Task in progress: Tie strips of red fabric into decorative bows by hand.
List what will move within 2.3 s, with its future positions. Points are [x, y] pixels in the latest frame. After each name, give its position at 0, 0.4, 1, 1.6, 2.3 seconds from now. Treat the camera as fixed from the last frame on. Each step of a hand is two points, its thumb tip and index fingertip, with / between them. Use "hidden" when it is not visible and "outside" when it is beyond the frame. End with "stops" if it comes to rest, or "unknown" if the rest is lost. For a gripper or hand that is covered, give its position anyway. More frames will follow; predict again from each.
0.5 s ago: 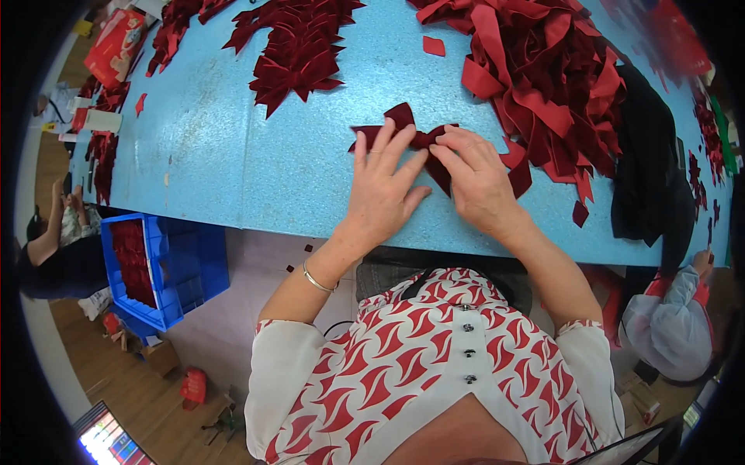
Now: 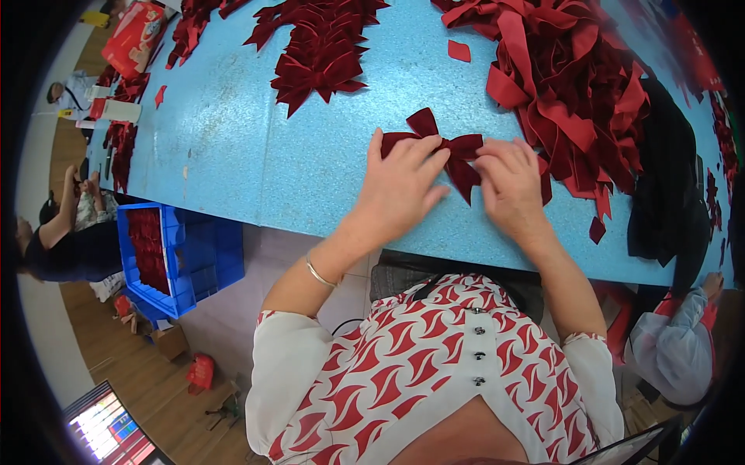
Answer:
dark red velvet bow: [446, 148] [437, 146] [434, 170] [538, 202] [521, 201]
left hand: [435, 186]/[441, 147] [393, 98]/[390, 79] [408, 136]/[404, 119] [480, 161]/[489, 133] [454, 133]/[484, 112]
right hand: [493, 173]/[486, 161] [525, 185]/[526, 174] [479, 163]/[487, 147] [570, 192]/[568, 154] [587, 182]/[564, 165]

